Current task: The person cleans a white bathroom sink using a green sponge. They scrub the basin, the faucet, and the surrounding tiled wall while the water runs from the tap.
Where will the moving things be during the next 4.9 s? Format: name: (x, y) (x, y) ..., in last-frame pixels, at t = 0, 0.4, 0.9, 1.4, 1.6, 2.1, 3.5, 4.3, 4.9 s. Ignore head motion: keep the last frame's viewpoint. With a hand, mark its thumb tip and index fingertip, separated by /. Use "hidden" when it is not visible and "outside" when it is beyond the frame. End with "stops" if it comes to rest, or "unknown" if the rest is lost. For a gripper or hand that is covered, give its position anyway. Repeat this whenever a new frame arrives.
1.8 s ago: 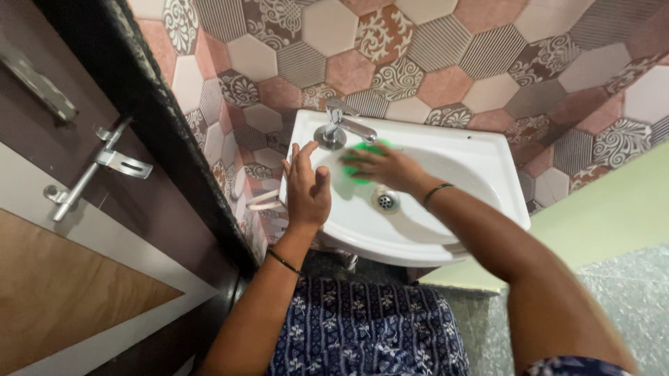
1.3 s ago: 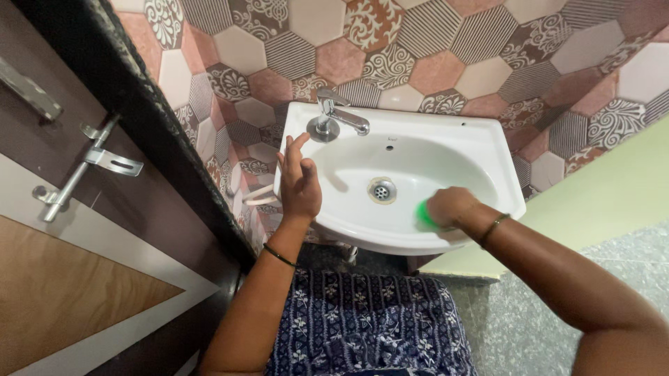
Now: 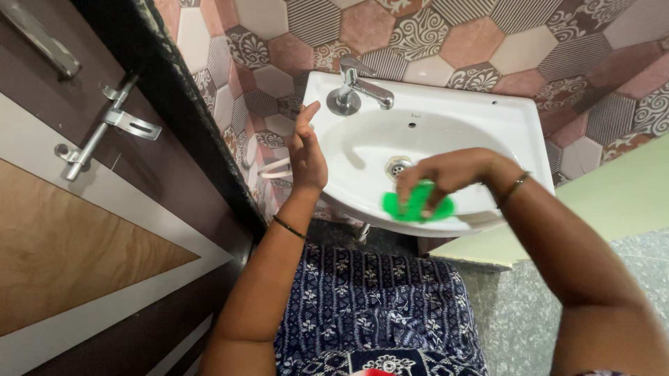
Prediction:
green round sponge: (418, 204) (360, 187) (497, 208) (360, 198) (431, 215) (375, 207) (374, 128) (384, 103) (467, 109)
left hand: (302, 133)/(316, 105) (311, 131)/(319, 105) (311, 132)/(321, 104) (313, 125)/(332, 100) (315, 128)/(334, 100) (333, 132)/(338, 105) (321, 138)/(335, 112) (328, 134)/(336, 112) (329, 132)/(336, 113)
right hand: (424, 218)/(399, 212) (359, 204)/(337, 187) (497, 236)/(488, 225) (341, 229)/(339, 221) (415, 243)/(404, 240) (369, 235)/(360, 211) (389, 150)/(361, 146) (388, 126)/(353, 117) (467, 122)/(449, 99)

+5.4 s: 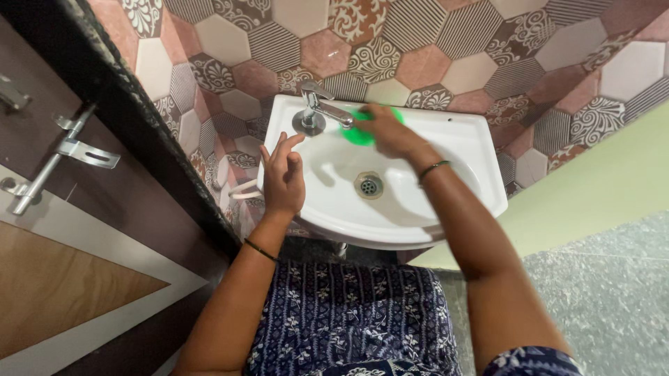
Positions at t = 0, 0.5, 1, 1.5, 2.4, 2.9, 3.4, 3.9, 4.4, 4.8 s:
green round sponge: (372, 124) (465, 166) (335, 207) (379, 144) (333, 117) (358, 116) (393, 125) (405, 124) (463, 182) (390, 144)
left hand: (294, 157)/(304, 138) (297, 158)/(306, 138) (297, 154)/(305, 138) (290, 155)/(300, 138) (350, 181)/(335, 172) (346, 180)/(332, 171) (347, 178)/(333, 170) (350, 178)/(334, 172) (349, 177)/(334, 172) (338, 168)/(330, 169)
right hand: (366, 135)/(358, 123) (468, 177)/(452, 156) (335, 214)/(322, 209) (357, 162)/(357, 160) (331, 136)/(332, 106) (354, 132)/(337, 120) (392, 142)/(377, 100) (402, 136)/(389, 115) (476, 184)/(460, 185) (386, 167)/(390, 169)

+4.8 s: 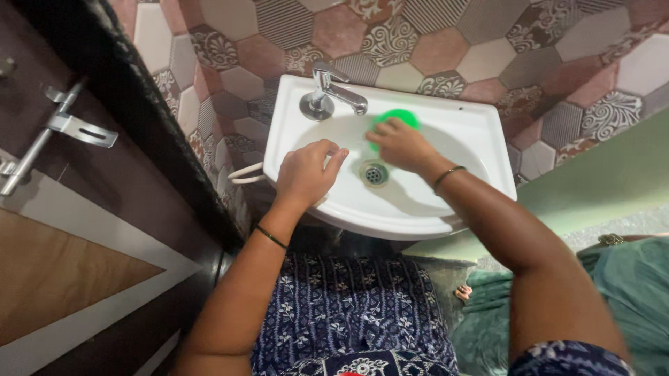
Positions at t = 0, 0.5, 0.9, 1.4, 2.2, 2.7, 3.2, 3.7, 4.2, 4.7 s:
green round sponge: (395, 129) (380, 127) (442, 197) (340, 187) (331, 173) (395, 207) (332, 191) (430, 210) (341, 196) (355, 159)
left hand: (346, 152)/(336, 153) (339, 143)/(319, 119) (337, 145)/(320, 121) (323, 142)/(315, 118) (312, 144)/(315, 117) (297, 145)/(310, 116) (298, 143)/(305, 112) (301, 144)/(306, 112) (312, 146)/(314, 117) (315, 142)/(311, 110)
right hand: (390, 153)/(394, 155) (384, 151)/(378, 146) (437, 203)/(432, 194) (336, 196)/(326, 175) (318, 168)/(325, 150) (411, 219)/(373, 212) (343, 201)/(316, 190) (455, 215)/(414, 222) (346, 204)/(318, 188) (356, 173)/(335, 170)

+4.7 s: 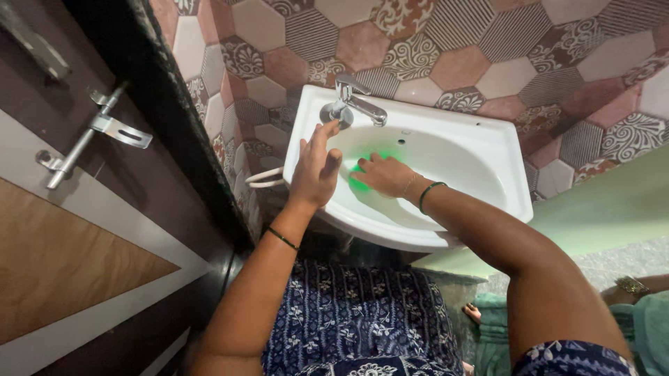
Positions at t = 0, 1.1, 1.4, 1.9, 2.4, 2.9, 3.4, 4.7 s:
green round sponge: (371, 171) (386, 149) (362, 140) (449, 207) (406, 197) (347, 182) (337, 184) (389, 214)
left hand: (337, 154)/(334, 123) (341, 157)/(332, 127) (340, 161)/(334, 130) (344, 160)/(336, 130) (343, 161)/(336, 129) (335, 166)/(337, 130) (304, 173)/(335, 126) (299, 158)/(319, 123)
right hand: (371, 186)/(351, 181) (378, 169)/(373, 167) (356, 167)/(350, 161) (438, 218)/(433, 201) (403, 200)/(391, 186) (335, 180)/(343, 161) (336, 193)/(322, 182) (395, 216)/(369, 217)

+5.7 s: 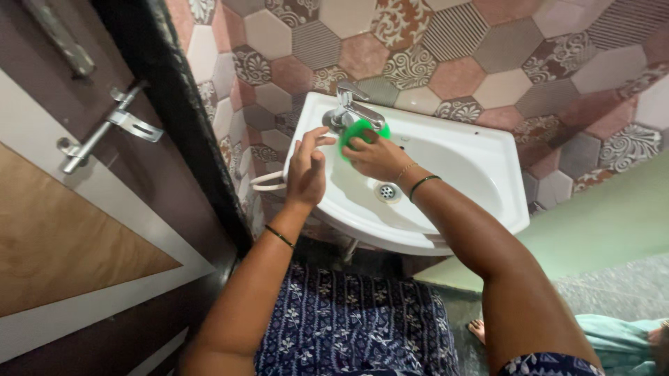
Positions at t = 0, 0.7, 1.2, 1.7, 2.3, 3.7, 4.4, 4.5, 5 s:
green round sponge: (364, 138) (449, 158) (371, 157) (417, 218) (391, 195) (414, 117) (444, 130) (437, 128) (451, 135)
left hand: (317, 156)/(325, 128) (332, 157)/(338, 136) (331, 159)/(336, 138) (330, 158)/(338, 136) (355, 154)/(337, 130) (375, 75)/(351, 63) (443, 148)/(452, 137) (437, 141)/(445, 130) (455, 149)/(460, 140)
right hand: (360, 163)/(358, 159) (428, 172)/(429, 171) (363, 176)/(358, 169) (410, 228)/(396, 215) (385, 199)/(381, 177) (413, 128)/(422, 97) (506, 102)/(506, 81) (507, 99)/(506, 82) (507, 93)/(505, 86)

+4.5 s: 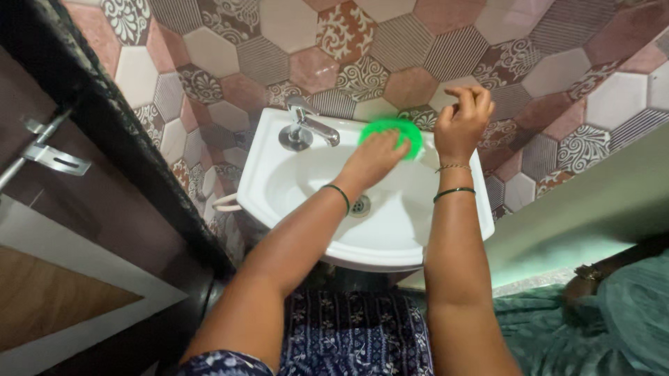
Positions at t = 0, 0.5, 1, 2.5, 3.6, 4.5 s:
green round sponge: (391, 140) (407, 146) (359, 135) (261, 163) (393, 174) (311, 163)
left hand: (392, 153)/(400, 142) (412, 160)/(417, 150) (357, 152)/(359, 142) (268, 173)/(277, 167) (392, 189)/(397, 186) (308, 185)/(320, 169)

